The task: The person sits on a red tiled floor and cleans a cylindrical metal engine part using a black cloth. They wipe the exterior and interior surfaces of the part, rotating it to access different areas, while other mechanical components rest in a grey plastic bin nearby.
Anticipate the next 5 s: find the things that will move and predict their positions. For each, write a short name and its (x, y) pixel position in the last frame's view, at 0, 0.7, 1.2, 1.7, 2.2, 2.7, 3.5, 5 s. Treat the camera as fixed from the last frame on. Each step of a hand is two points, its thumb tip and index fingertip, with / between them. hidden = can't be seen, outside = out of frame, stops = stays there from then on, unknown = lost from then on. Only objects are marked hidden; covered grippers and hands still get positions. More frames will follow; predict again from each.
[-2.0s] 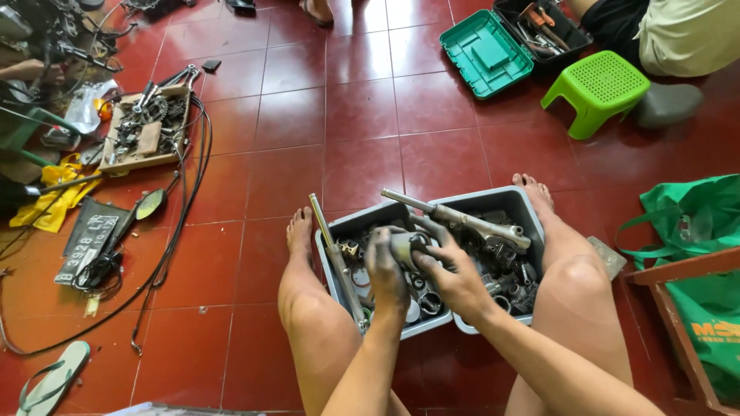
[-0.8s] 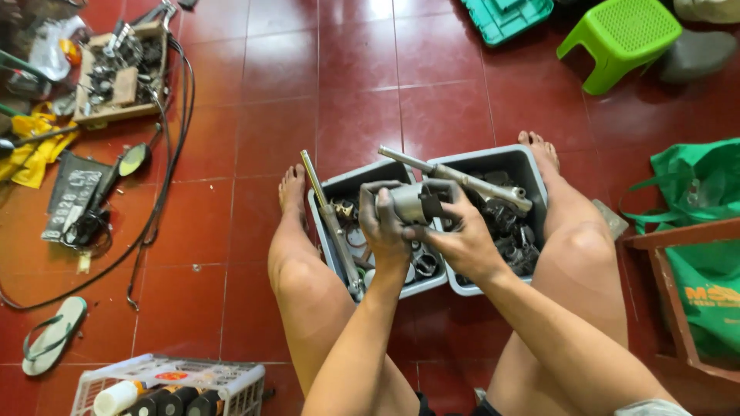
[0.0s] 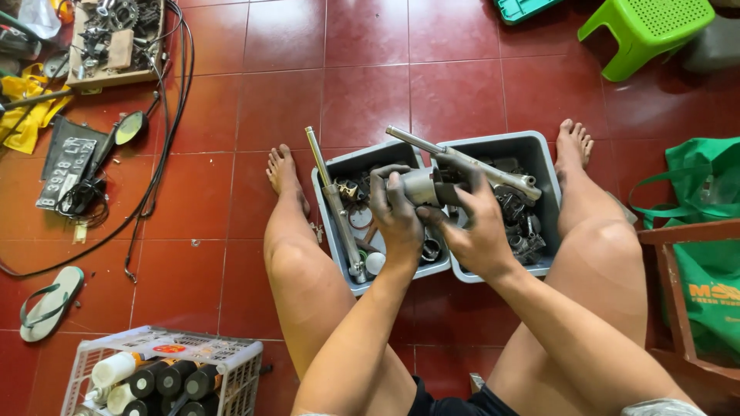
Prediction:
metal piston: (420, 186) (416, 167) (427, 168) (400, 185) (399, 180) (398, 179) (406, 177) (424, 173)
black cloth: (447, 191) (447, 174) (461, 167) (419, 186) (429, 187) (426, 186) (436, 194) (476, 154)
left hand: (396, 176)/(413, 172) (390, 157)/(401, 156) (401, 157)/(414, 152) (383, 155)/(397, 163) (380, 155)/(390, 156) (380, 154)/(384, 158) (387, 147)/(396, 159) (399, 157)/(426, 166)
right hand: (414, 211)/(418, 192) (412, 186)/(434, 181) (440, 180)/(434, 167) (427, 195)/(435, 201) (422, 197)/(436, 203) (423, 197)/(436, 200) (429, 201)/(423, 187) (439, 162)/(457, 160)

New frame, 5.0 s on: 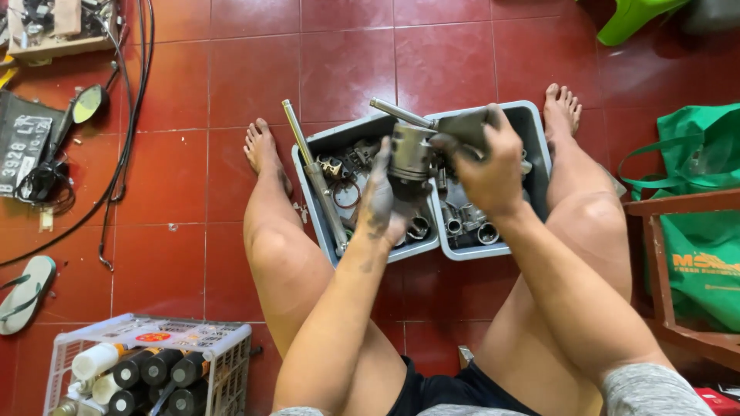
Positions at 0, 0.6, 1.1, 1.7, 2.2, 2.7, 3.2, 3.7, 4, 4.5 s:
metal piston: (410, 153) (361, 183) (363, 193) hidden hidden hidden hidden hidden hidden hidden
metal piston: hidden hidden hidden (380, 189) (381, 191) (419, 196) (401, 188) (403, 179) (390, 176) (387, 175)
black cloth: (465, 131) (395, 182) (414, 157) (433, 128) (438, 137) (450, 205) (446, 189) (481, 176) (481, 157) (421, 204)
left hand: (384, 136)/(412, 145) (375, 198)/(366, 175) (363, 223)/(348, 195) (392, 204)/(369, 174) (402, 202)/(394, 135) (444, 211)/(415, 169) (437, 207)/(404, 159) (451, 196)/(401, 145) (353, 147)/(383, 142) (356, 145)/(390, 144)
right hand: (425, 140)/(444, 138) (405, 194)/(408, 193) (410, 165)/(411, 171) (424, 125)/(422, 137) (454, 136)/(444, 130) (428, 200)/(415, 161) (449, 202)/(420, 170) (467, 176)/(462, 170) (482, 159)/(502, 146) (408, 199)/(394, 176)

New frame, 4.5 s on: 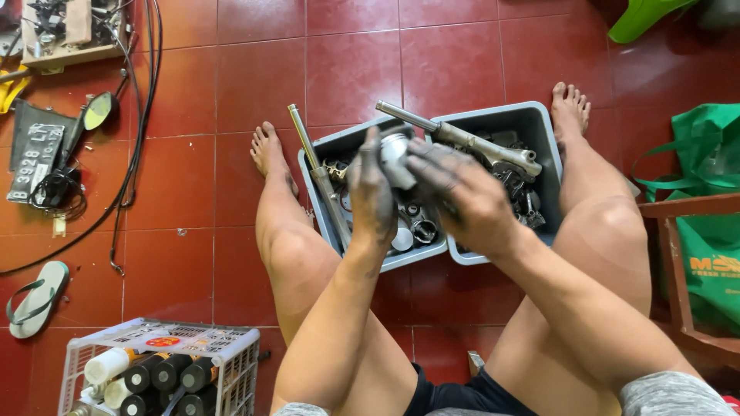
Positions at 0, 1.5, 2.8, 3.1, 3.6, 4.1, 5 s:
metal piston: (395, 158) (412, 158) (398, 166) (420, 179) (424, 188) (417, 177) (413, 172)
black cloth: (430, 185) (472, 168) (499, 168) (455, 190) (441, 200) (447, 189) (464, 176)
left hand: (365, 130)/(399, 128) (389, 157)/(395, 132) (364, 137)/(375, 124) (406, 147)/(427, 150) (413, 158)/(426, 170) (400, 145)/(430, 151) (404, 144)/(413, 148)
right hand: (417, 181)/(403, 157) (452, 156)/(460, 162) (474, 154)/(475, 150) (433, 177)/(428, 174) (421, 199)/(439, 190) (418, 182)/(430, 179) (438, 177)/(434, 169)

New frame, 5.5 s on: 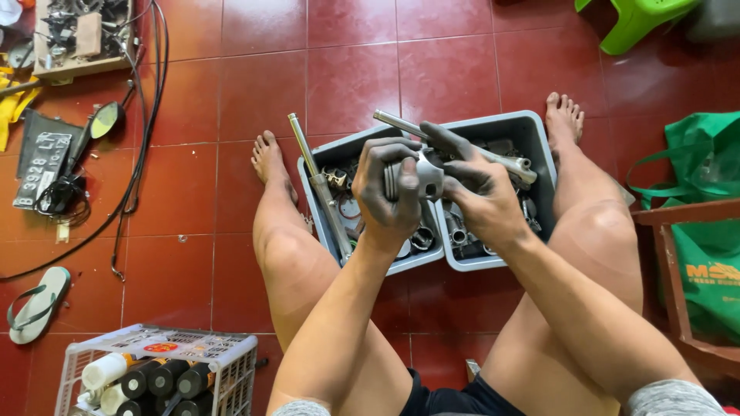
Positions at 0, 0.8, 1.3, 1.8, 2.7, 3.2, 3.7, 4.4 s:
metal piston: (416, 177) (430, 176) (414, 162) (402, 153) (403, 160) (405, 158) (408, 149) (411, 165)
black cloth: (462, 176) (470, 169) (468, 147) (488, 133) (445, 162) (456, 185) (463, 148) (454, 173)
left hand: (409, 156)/(416, 156) (427, 155)/(435, 154) (407, 144)/(422, 142) (365, 120)/(395, 137) (377, 131)/(395, 146) (380, 122)/(405, 152) (423, 147)/(406, 123) (423, 196)/(423, 138)
right hand: (428, 180)/(423, 185) (426, 176)/(422, 174) (433, 154)/(441, 161) (452, 143)/(462, 129) (425, 181)/(415, 159) (438, 170)/(433, 170) (450, 144)/(444, 156) (427, 182)/(446, 173)

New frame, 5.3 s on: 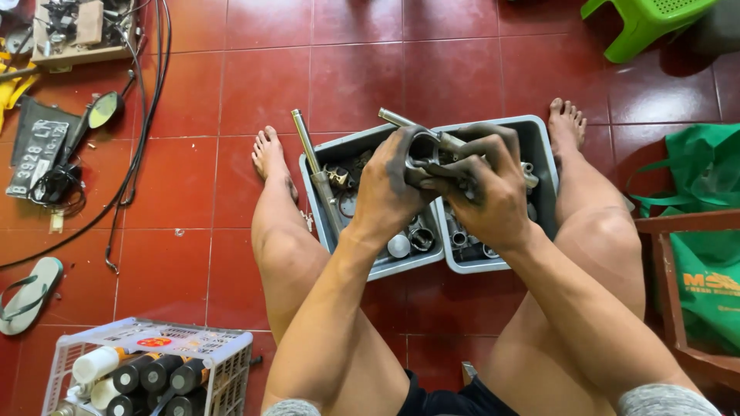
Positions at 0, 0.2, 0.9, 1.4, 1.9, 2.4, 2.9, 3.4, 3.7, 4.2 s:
metal piston: (421, 155) (423, 156) (414, 175) (416, 201) (434, 175) (436, 180) (441, 176) (443, 164) (434, 162) (427, 159)
black cloth: (445, 179) (442, 177) (501, 203) (510, 145) (447, 194) (443, 179) (453, 210) (462, 187) (470, 186) (474, 184)
left hand: (453, 183)/(429, 137) (449, 172)/(436, 131) (444, 166)/(416, 131) (443, 170)/(427, 176) (446, 181)/(451, 136) (455, 201)/(450, 134) (433, 175)/(450, 137) (449, 192)/(447, 127) (446, 183)/(440, 122) (449, 180)/(432, 125)
right hand: (427, 176)/(446, 169) (423, 174)/(417, 161) (461, 183)/(469, 186) (507, 148)/(508, 141) (453, 215)/(433, 190) (434, 207)/(442, 182) (443, 242)/(452, 190) (458, 203)/(450, 187) (440, 191)/(444, 180) (442, 184)/(447, 176)

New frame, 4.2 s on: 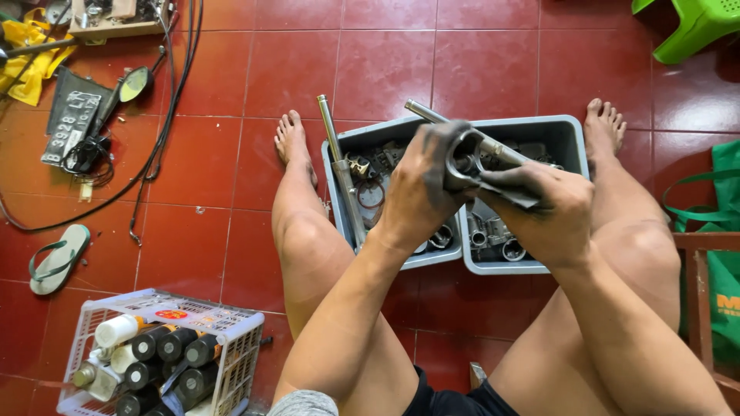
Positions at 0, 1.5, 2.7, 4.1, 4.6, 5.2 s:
metal piston: (462, 159) (447, 169) (442, 164) (448, 166) (458, 167) (455, 155)
black cloth: (511, 188) (487, 185) (481, 196) (479, 184) (537, 150) (527, 119)
left hand: (484, 182)/(472, 124) (453, 147)/(451, 153) (414, 130)/(451, 159) (416, 137)/(450, 152) (431, 151)/(474, 165) (446, 154)/(448, 126)
right hand: (476, 186)/(483, 179) (464, 198)/(461, 191) (467, 194)/(466, 180) (461, 186)/(461, 184) (506, 158)/(518, 151) (540, 136)/(546, 112)

